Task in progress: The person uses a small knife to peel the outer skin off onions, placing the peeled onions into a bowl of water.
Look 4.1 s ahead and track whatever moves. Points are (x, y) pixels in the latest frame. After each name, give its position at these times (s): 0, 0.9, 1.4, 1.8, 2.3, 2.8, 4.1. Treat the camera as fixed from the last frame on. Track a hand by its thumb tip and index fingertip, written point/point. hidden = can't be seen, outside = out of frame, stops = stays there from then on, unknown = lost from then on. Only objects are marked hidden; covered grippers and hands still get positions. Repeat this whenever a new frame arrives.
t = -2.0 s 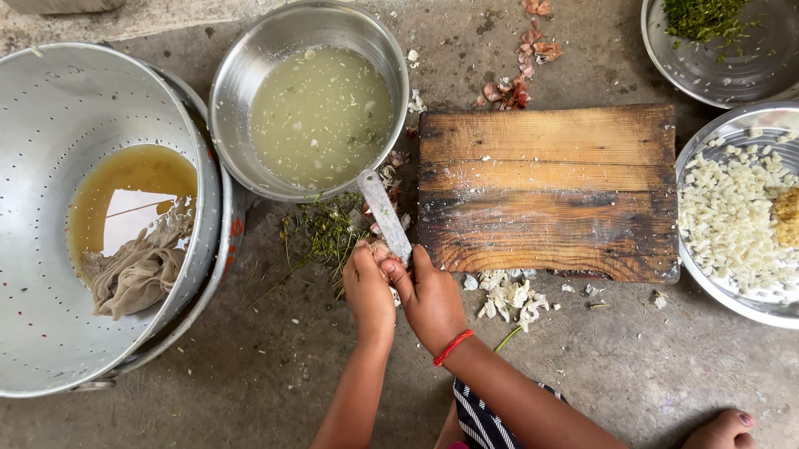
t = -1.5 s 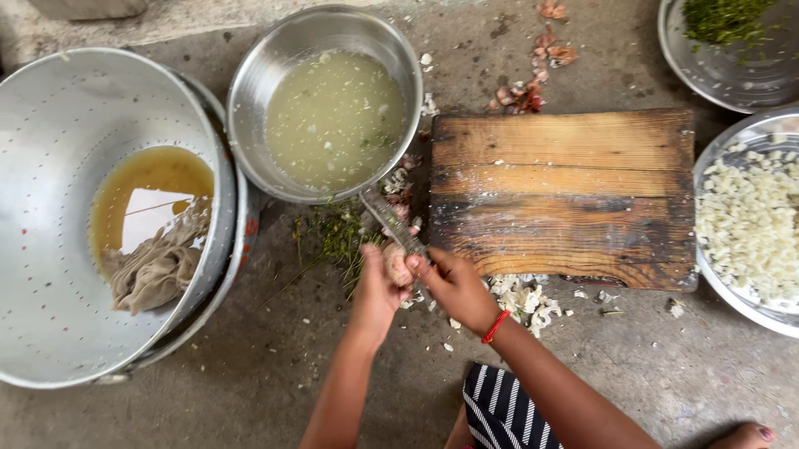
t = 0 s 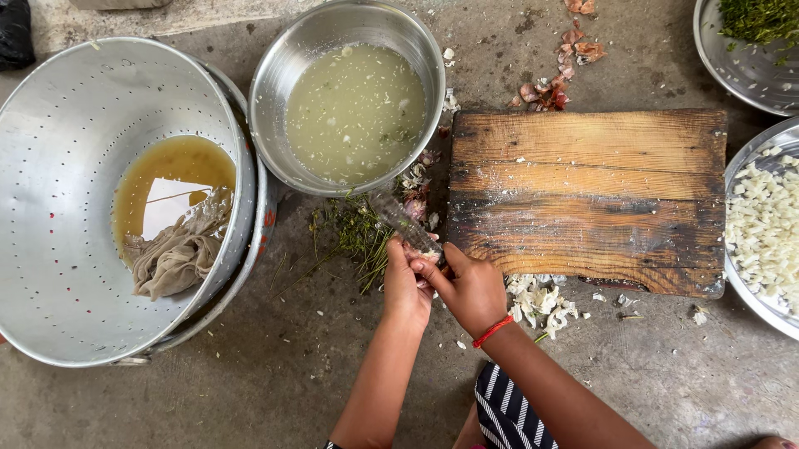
small steel knife: (417, 234) (421, 229) (426, 225) (428, 224) (403, 270) (422, 230) (418, 231)
small pinkish onion: (422, 254) (412, 252) (419, 247) (421, 250) (411, 248) (402, 253) (410, 256)
left hand: (396, 236)/(423, 238) (388, 239)/(409, 229) (398, 242)/(414, 227) (396, 242)/(420, 231) (376, 241)/(413, 236) (376, 236)/(403, 236) (389, 235)/(411, 244)
right hand: (415, 267)/(445, 270) (407, 271)/(443, 268) (415, 261)/(440, 263) (415, 262)/(440, 263) (411, 292)/(436, 277) (415, 280)/(448, 266) (413, 282)/(446, 258)

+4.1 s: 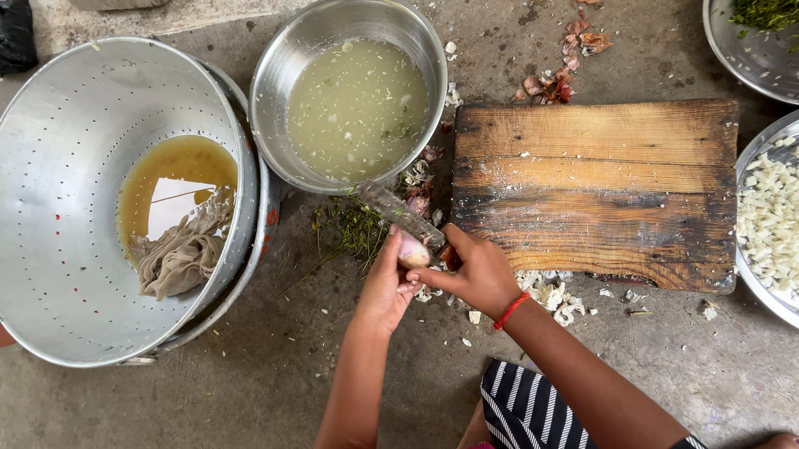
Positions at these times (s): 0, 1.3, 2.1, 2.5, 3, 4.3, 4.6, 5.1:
small steel knife: (419, 227) (402, 267) (402, 258) (413, 263) (421, 233) (417, 238) (414, 269) (427, 244)
small pinkish onion: (412, 252) (392, 238) (414, 247) (383, 238) (393, 248) (421, 252) (420, 249) (391, 246)
left hand: (390, 232)/(413, 240) (369, 232)/(390, 232) (394, 238)/(410, 241) (356, 232)/(388, 230) (368, 232)/(395, 231) (400, 231)/(420, 241) (397, 232)/(423, 241) (367, 229)/(391, 230)
right hand: (415, 279)/(448, 254) (414, 291)/(436, 275) (409, 283)/(437, 264) (424, 291)/(445, 270) (419, 282)/(451, 256) (421, 265)/(451, 254) (420, 287)/(449, 268) (445, 264)/(459, 258)

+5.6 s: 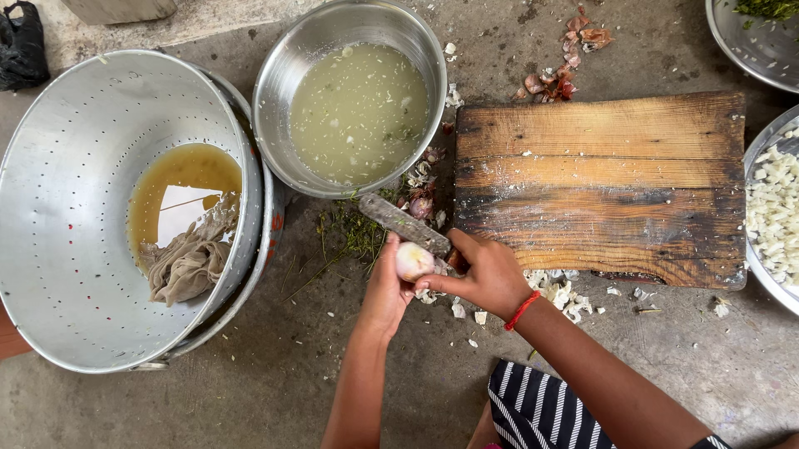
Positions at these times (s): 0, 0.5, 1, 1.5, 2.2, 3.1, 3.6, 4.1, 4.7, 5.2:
small steel knife: (422, 234) (422, 256) (433, 254) (438, 246) (407, 260) (440, 240) (416, 230) (410, 251) (435, 240) (414, 253)
small pinkish onion: (413, 261) (427, 251) (403, 252) (393, 255) (423, 251) (394, 250) (416, 252) (411, 257) (408, 246) (419, 249)
left hand: (389, 238)/(417, 246) (405, 238)/(434, 249) (384, 235)/(406, 235) (367, 236)/(396, 240) (409, 229)/(426, 246) (382, 232)/(399, 231) (392, 235)/(412, 238) (402, 232)/(419, 242) (386, 234)/(405, 240) (407, 239)/(417, 248)
right hand: (422, 288)/(455, 257) (427, 283)/(444, 261) (444, 284)/(465, 271) (434, 288)/(473, 276) (418, 282)/(450, 267) (445, 265)/(475, 275) (413, 281)/(453, 253) (417, 275)/(453, 263) (436, 283)/(471, 265) (420, 277)/(452, 262)

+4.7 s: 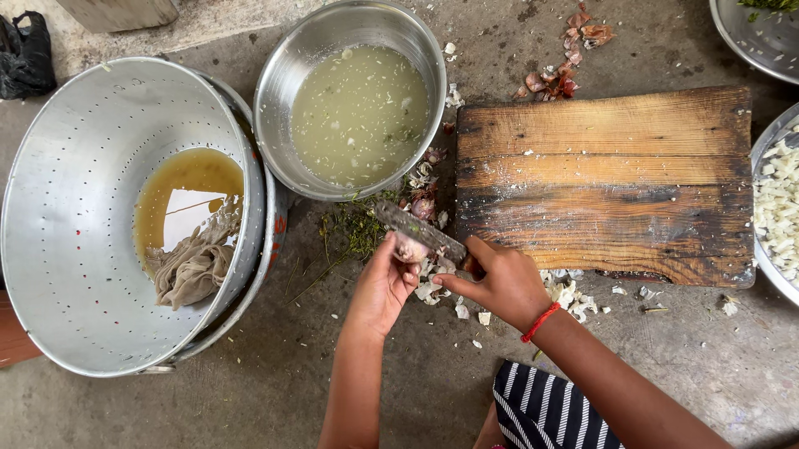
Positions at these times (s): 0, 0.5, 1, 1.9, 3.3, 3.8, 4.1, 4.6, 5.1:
small steel knife: (437, 241) (416, 254) (424, 229) (420, 259) (429, 251) (438, 236) (418, 258) (455, 244) (468, 256)
small pinkish onion: (409, 247) (421, 250) (429, 259) (388, 248) (402, 260) (411, 264) (423, 277) (414, 259) (413, 240)
left hand: (387, 236)/(406, 241) (409, 241)/(419, 249) (414, 243)/(424, 258) (370, 236)/(384, 231) (384, 241)/(409, 247) (398, 240)/(414, 245) (415, 247)/(425, 254) (405, 235)/(424, 247) (397, 247)/(405, 216)
right hand: (438, 284)/(473, 265) (422, 278)/(454, 263) (423, 280)/(467, 252) (445, 287)/(456, 270) (435, 282)/(461, 273) (434, 286)/(472, 264) (424, 292)/(453, 256) (459, 269)/(477, 279) (469, 286)/(490, 298)

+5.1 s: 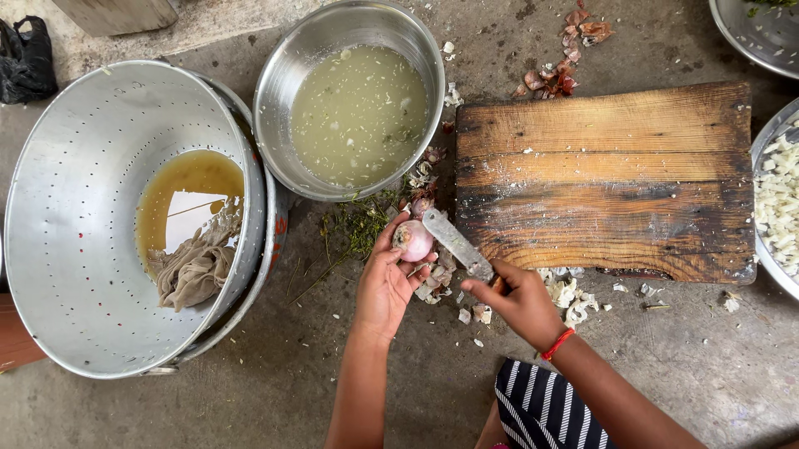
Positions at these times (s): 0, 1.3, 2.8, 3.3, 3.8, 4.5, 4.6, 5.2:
small steel knife: (468, 256) (458, 225) outside hidden hidden (483, 224) (458, 225) (414, 239)
small pinkish onion: (412, 241) (362, 216) (343, 119) stops
orange-brown onion: hidden hidden outside hidden hidden (421, 274) (411, 269) (413, 277)
left hand: (396, 248)/(404, 216) (352, 221)/(359, 209) (370, 275)/(366, 268) (382, 270)/(379, 265) (441, 266)/(447, 258) (404, 252)/(433, 255) (400, 251)/(423, 251) (410, 248)/(426, 259)
right hand: (469, 286)/(490, 298) (454, 274)/(458, 251) outside unknown

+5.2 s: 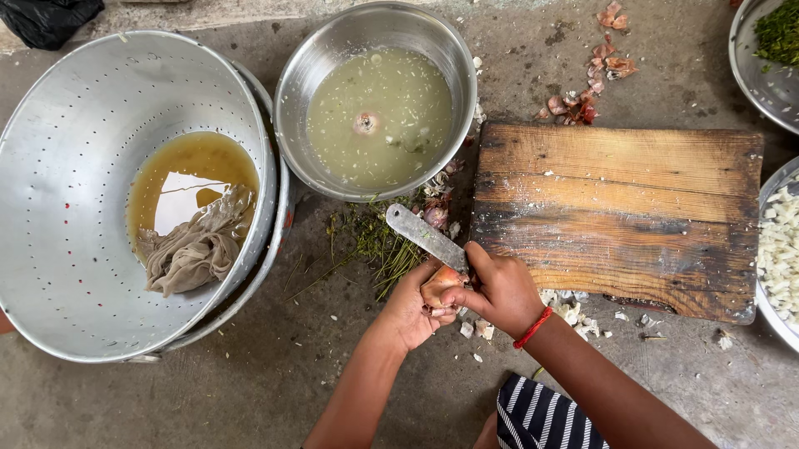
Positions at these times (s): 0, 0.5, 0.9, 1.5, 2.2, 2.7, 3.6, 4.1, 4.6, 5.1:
small steel knife: (443, 248) (452, 240) (449, 252) (446, 243) (428, 251) (460, 316) (440, 241) (419, 249) (420, 243) (431, 237)
orange-brown onion: (441, 287) (438, 272) (439, 286) (440, 282) (438, 283) (422, 267) (389, 261) (411, 275) (414, 266) (427, 265)
left hand: (436, 256)/(452, 269) (424, 245)/(440, 251) (427, 254)/(443, 259) (421, 250)/(435, 254) (423, 253)/(443, 270) (427, 260)/(418, 248) (362, 251)/(378, 247) (388, 252)/(410, 259) (391, 250)/(407, 250) (403, 251)/(422, 246)
right hand: (444, 301)/(474, 272) (456, 273)/(452, 284) (454, 276)/(475, 288) (449, 268)/(476, 281) (431, 294)/(463, 269) (451, 264)/(445, 303) (429, 281)/(463, 275) (412, 302)/(454, 271) (406, 284)/(448, 274) (418, 277)/(454, 265)

